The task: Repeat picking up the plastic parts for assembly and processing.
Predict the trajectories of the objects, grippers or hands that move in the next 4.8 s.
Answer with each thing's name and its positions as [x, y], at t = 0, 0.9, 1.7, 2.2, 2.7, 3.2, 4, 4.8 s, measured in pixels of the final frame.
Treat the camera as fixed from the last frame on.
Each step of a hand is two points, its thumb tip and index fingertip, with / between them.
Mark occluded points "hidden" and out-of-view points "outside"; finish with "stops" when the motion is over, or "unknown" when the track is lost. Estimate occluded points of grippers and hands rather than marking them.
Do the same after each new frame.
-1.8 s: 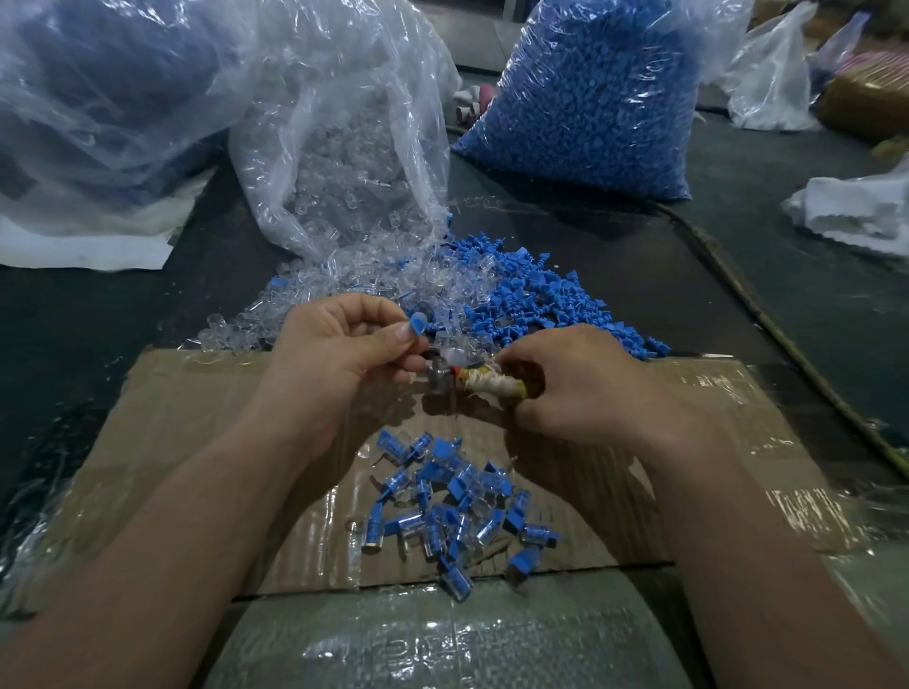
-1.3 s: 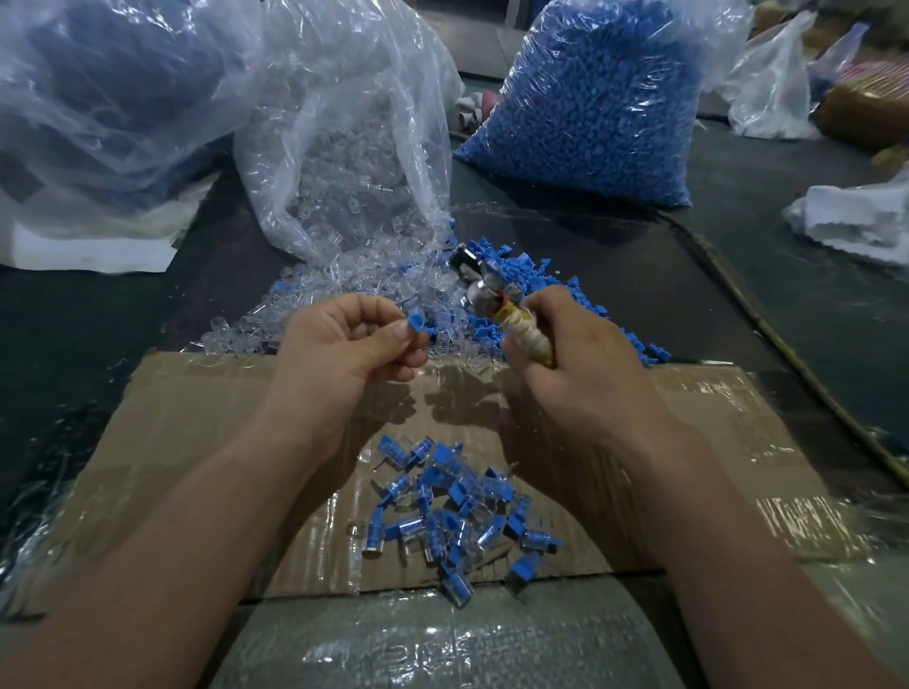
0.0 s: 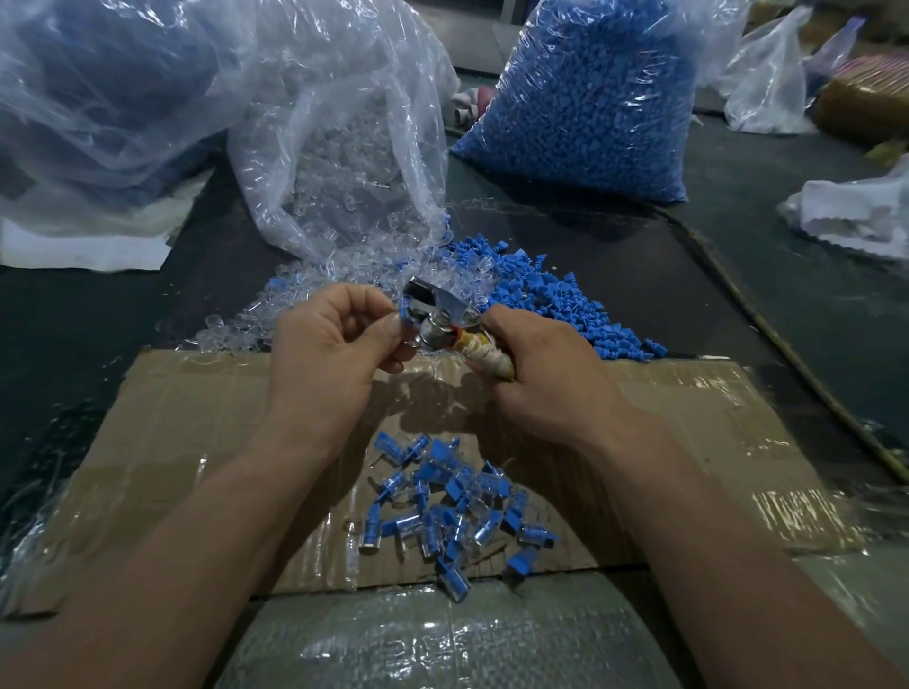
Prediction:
metal pliers with wrapped handles: [480, 345] [496, 350] [486, 405] [501, 418] stops
blue and clear plastic assembly: [403, 315] [372, 282] [508, 455] stops
clear plastic shell: hidden hidden hidden hidden [343, 313] [402, 322] [426, 338] [424, 335]
blue plastic insert: hidden hidden hidden hidden hidden hidden [541, 304] [462, 338]
left hand: [401, 322]/[407, 317] [372, 297]/[376, 286] [459, 359]/[460, 363] [341, 328]/[332, 270] [355, 310]/[354, 280] [403, 336]/[421, 301] [420, 340]/[430, 337] [425, 344]/[440, 327]
right hand: [469, 373]/[480, 351] [476, 372]/[475, 343] [461, 422]/[468, 365] [468, 397]/[493, 380] [532, 315]/[536, 326] [495, 344]/[504, 338] [540, 284]/[513, 284] [459, 342]/[454, 330]

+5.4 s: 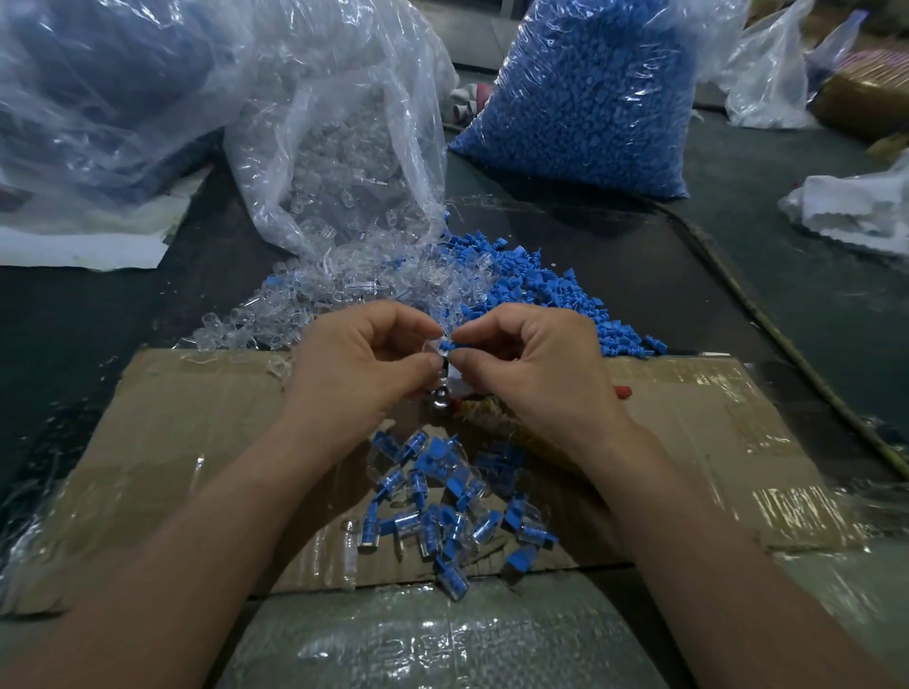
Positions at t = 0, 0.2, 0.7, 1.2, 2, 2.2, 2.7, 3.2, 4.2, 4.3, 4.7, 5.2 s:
metal pliers with wrapped handles: [494, 419] [494, 419] [494, 419] [494, 419] [494, 419] [494, 419] [502, 418] [489, 369] [486, 341] [486, 342] [482, 344] [478, 345]
clear plastic shell: [433, 347] [434, 347] [434, 355] [439, 354] [442, 363] [428, 350] [416, 334] [411, 325] [417, 311] [417, 311] [414, 314] [409, 314]
blue plastic insert: [446, 345] [448, 344] [444, 353] [450, 355] [450, 363] [434, 346] [421, 330] [414, 321] [410, 308] [410, 309] [408, 311] [402, 313]
left hand: [442, 361]/[446, 338] [444, 360]/[449, 336] [439, 363]/[435, 348] [439, 359]/[444, 349] [446, 372]/[445, 362] [429, 359]/[429, 349] [411, 343]/[412, 335] [406, 336]/[407, 326] [407, 320]/[408, 312] stops
right hand: [441, 355]/[440, 335] [430, 360]/[438, 334] [430, 378]/[422, 329] [440, 368]/[435, 326] [434, 379]/[429, 332] [453, 376]/[454, 330] [526, 470]/[487, 367] [500, 380]/[491, 358] [469, 361]/[481, 334] [469, 361]/[481, 339] [477, 367]/[479, 350] [473, 368]/[479, 354]

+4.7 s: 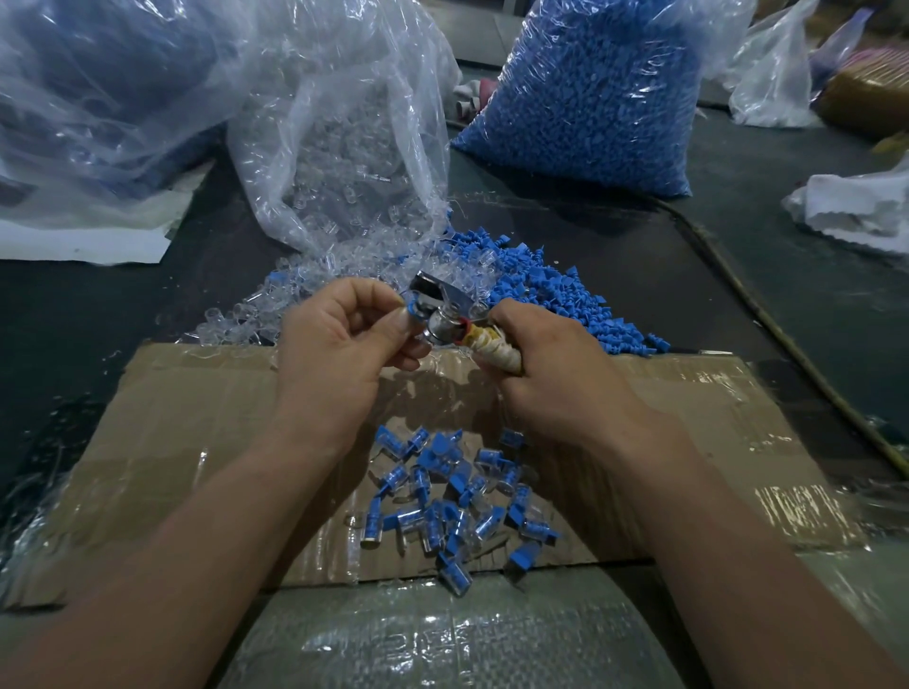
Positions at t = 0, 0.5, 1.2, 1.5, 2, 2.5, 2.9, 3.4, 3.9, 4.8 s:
metal pliers with wrapped handles: [486, 341] [481, 341] [497, 371] [492, 382] [483, 387] [476, 387] [501, 401] stops
clear plastic shell: [418, 310] [413, 310] [459, 390] hidden hidden hidden hidden hidden hidden hidden
blue plastic insert: [412, 307] [406, 308] [464, 383] hidden hidden hidden hidden hidden hidden hidden
clear plastic shell: hidden hidden hidden hidden hidden [334, 336] [367, 306] [407, 323] [416, 329] [432, 346]
blue plastic insert: hidden hidden hidden hidden hidden hidden hidden [481, 318] [435, 330] [441, 346]
left hand: [409, 319]/[413, 311] [405, 318]/[411, 313] [456, 385]/[462, 375] [475, 403]/[474, 408] [346, 337]/[335, 302] [359, 321]/[349, 315] [373, 303]/[388, 271] [413, 331]/[413, 326] [422, 336]/[421, 316] [440, 354]/[432, 342]
right hand: [480, 364]/[482, 347] [476, 364]/[482, 351] [474, 399]/[495, 367] [461, 418]/[485, 364] [449, 412]/[471, 352] [457, 401]/[475, 356] [516, 307]/[516, 321] [478, 311]/[470, 310] [440, 320]/[438, 320] [431, 368]/[419, 324]

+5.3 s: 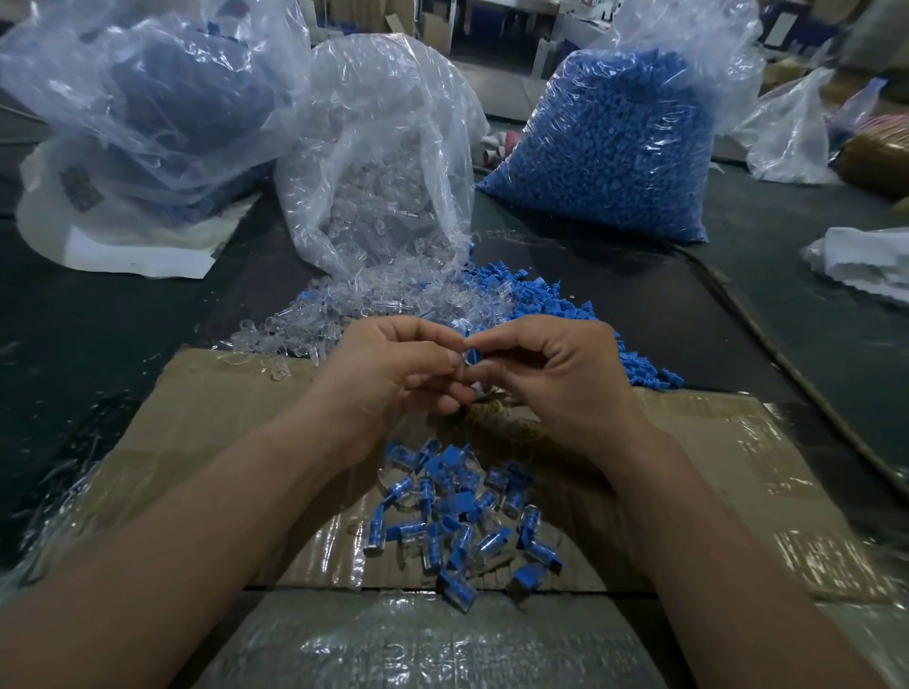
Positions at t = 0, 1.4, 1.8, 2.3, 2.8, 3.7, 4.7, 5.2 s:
metal pliers with wrapped handles: [503, 418] [514, 417] [520, 372] [498, 361] [485, 368] [521, 383] [519, 424] [519, 424]
clear plastic shell: [463, 358] [443, 365] [425, 350] [426, 338] [424, 332] [482, 426] hidden hidden
blue plastic insert: [472, 355] [448, 361] [428, 345] [421, 333] [416, 327] [487, 422] hidden hidden
clear plastic shell: hidden hidden hidden hidden hidden hidden [375, 351] [428, 337]
left hand: [464, 369]/[466, 354] [438, 373]/[440, 360] [422, 359]/[423, 349] [417, 342]/[421, 334] [418, 338]/[421, 335] [486, 416]/[485, 407] [389, 339]/[387, 330] [413, 336]/[429, 324]
right hand: [467, 369]/[458, 333] [509, 458]/[502, 375] [530, 382]/[527, 372] [486, 380]/[500, 346] [475, 385]/[487, 371] [492, 402]/[508, 378] [519, 357]/[519, 358] [543, 354]/[542, 348]

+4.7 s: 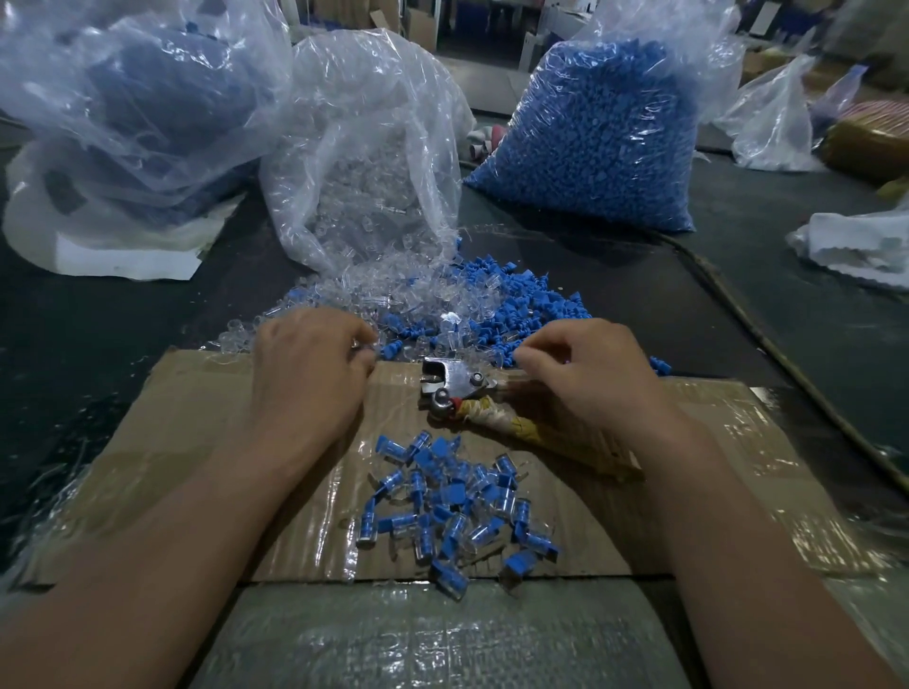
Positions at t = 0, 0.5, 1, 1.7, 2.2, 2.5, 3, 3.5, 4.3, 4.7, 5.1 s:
metal pliers with wrapped handles: [507, 416] [507, 416] [507, 416] [507, 416] [507, 416] [507, 416] [507, 416] [507, 416] [507, 416] [504, 416] [495, 383]
clear plastic shell: [362, 348] [413, 332] [429, 343] [436, 355] [435, 358] [438, 357] [445, 378] [439, 372] [429, 358] [423, 352] [416, 343]
blue plastic insert: hidden hidden [537, 346] [454, 355] [446, 357] [452, 361] [452, 376] [445, 370] [435, 354] [427, 348] [418, 339]
left hand: [376, 335]/[374, 327] [399, 332]/[414, 319] [423, 349]/[435, 329] [436, 364]/[446, 346] [437, 367]/[454, 352] [442, 362]/[435, 357] [450, 381]/[463, 355] [441, 380]/[446, 371] [428, 370]/[429, 362] [423, 365]/[421, 352] [416, 357]/[415, 347]
right hand: [506, 349]/[506, 351] [530, 346]/[530, 340] [533, 340]/[521, 334] [459, 352]/[474, 340] [428, 370]/[433, 339] [432, 386]/[427, 346] [434, 409]/[435, 364] [432, 392]/[431, 358] [517, 379]/[518, 345] [513, 449]/[501, 376] [526, 393]/[521, 382]

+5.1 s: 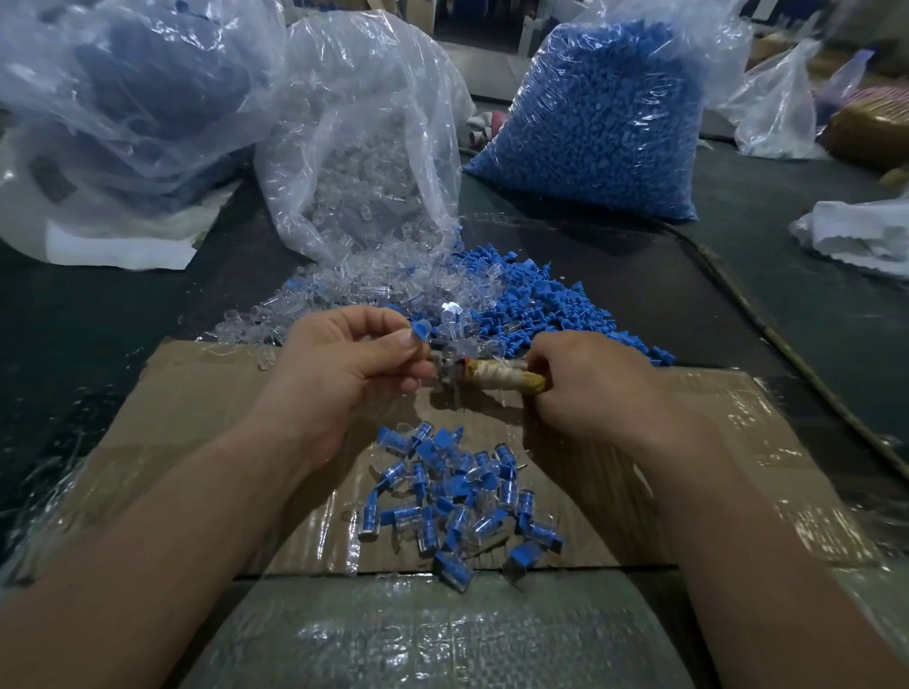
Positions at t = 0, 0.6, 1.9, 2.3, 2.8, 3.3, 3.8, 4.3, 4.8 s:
metal pliers with wrapped handles: [498, 374] [496, 332] [482, 348] [504, 357] [505, 393] [501, 395] [516, 408] stops
blue plastic insert: [420, 330] [412, 318] [405, 321] [409, 313] hidden hidden hidden hidden hidden
clear plastic shell: hidden hidden hidden hidden hidden hidden [405, 332] [424, 348] [433, 348]
blue plastic insert: hidden hidden hidden hidden hidden hidden hidden [519, 350] [534, 316]
left hand: [418, 348]/[416, 337] [411, 331]/[409, 324] [403, 329]/[405, 323] [400, 321]/[403, 310] [478, 407]/[477, 408] [352, 335]/[361, 309] [411, 325]/[405, 343] [413, 346]/[423, 338] [427, 356]/[429, 345]
right hand: [529, 384]/[523, 373] [491, 358]/[505, 331] [491, 373]/[490, 361] [514, 377]/[506, 358] [483, 435]/[498, 359] [495, 407]/[506, 374] [548, 318]/[540, 318] [519, 344]/[509, 334] [529, 312]/[519, 304]

